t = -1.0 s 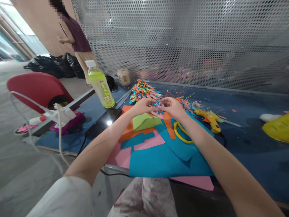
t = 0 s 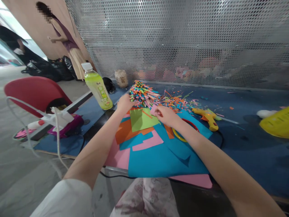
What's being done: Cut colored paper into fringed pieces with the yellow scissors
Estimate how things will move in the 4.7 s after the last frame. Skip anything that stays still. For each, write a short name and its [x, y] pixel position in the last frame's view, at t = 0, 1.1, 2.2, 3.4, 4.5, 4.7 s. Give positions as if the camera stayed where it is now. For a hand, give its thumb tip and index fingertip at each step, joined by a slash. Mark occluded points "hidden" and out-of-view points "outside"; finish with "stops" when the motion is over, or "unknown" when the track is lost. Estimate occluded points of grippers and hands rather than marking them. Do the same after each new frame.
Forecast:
yellow scissors: [182, 130] [182, 130] [182, 130] [182, 130] [181, 122] [179, 114]
small pink paper piece: [154, 110] [155, 114] hidden [160, 114] [147, 99] [144, 95]
orange paper strip: [168, 130] [166, 125] [164, 124] hidden [166, 132] [166, 132]
light green paper: [143, 120] hidden [134, 118] [136, 118] stops
large teal paper sheet: [168, 156] [167, 155] [170, 161] stops
right hand: [156, 114]/[154, 114] [163, 126]/[159, 116] [166, 139]/[167, 131] [165, 114]/[165, 117] [181, 126]/[182, 120] [173, 116]/[182, 111]

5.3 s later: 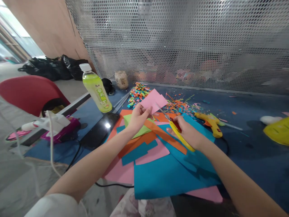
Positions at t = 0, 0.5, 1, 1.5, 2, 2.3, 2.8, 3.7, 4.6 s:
small pink paper piece: [153, 101] [153, 102] [153, 103] [156, 105] [157, 110] [156, 111] [151, 104] [154, 106] [154, 108]
left hand: [154, 106]/[148, 107] [154, 107]/[150, 108] [155, 107]/[151, 107] [160, 110]/[155, 109] [162, 113]/[157, 113] [163, 115]/[157, 114] [154, 108]/[148, 109] [158, 111]/[154, 109] [159, 112]/[153, 112]

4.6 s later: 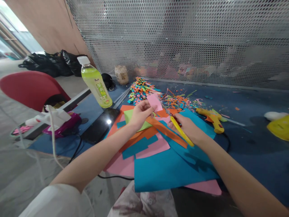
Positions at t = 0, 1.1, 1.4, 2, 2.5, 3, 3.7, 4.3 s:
left hand: [159, 107]/[153, 107] [156, 104]/[152, 103] [153, 101]/[149, 100] [154, 102]/[150, 101] [149, 99]/[147, 98] [151, 101]/[149, 99] stops

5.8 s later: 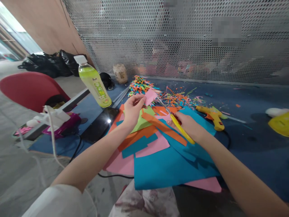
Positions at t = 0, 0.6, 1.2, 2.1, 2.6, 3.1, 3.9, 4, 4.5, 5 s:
small pink paper piece: [150, 97] [154, 99] [155, 100] [156, 104] [152, 98] [155, 101] stops
left hand: [147, 98]/[145, 97] [150, 100]/[148, 99] [151, 101]/[149, 100] [154, 103]/[152, 103] [151, 102]/[147, 98] [155, 104]/[151, 101] [156, 104]/[152, 101] [156, 104]/[152, 101] [158, 106]/[153, 104] [158, 105]/[153, 104]

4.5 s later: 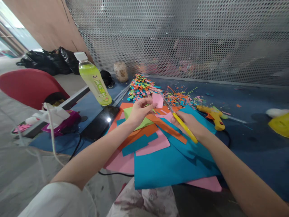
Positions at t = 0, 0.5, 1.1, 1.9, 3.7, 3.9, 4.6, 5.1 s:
yellow scissors: [179, 121] [179, 121] [180, 121] [179, 120] [182, 130] stops
small pink paper piece: [158, 101] [157, 101] [157, 100] [158, 100] [159, 107] stops
left hand: [160, 104]/[154, 103] [159, 104]/[154, 102] [157, 103]/[153, 101] [159, 103]/[154, 100] [166, 105]/[157, 111] [165, 105]/[160, 111] [161, 103]/[156, 109] [163, 104]/[158, 110]
right hand: [168, 119]/[176, 122] [169, 119]/[177, 122] [169, 119]/[178, 122] [169, 119]/[175, 122] [173, 134]/[175, 131] [173, 133]/[175, 131] [174, 131]/[177, 133] [172, 132]/[177, 133]

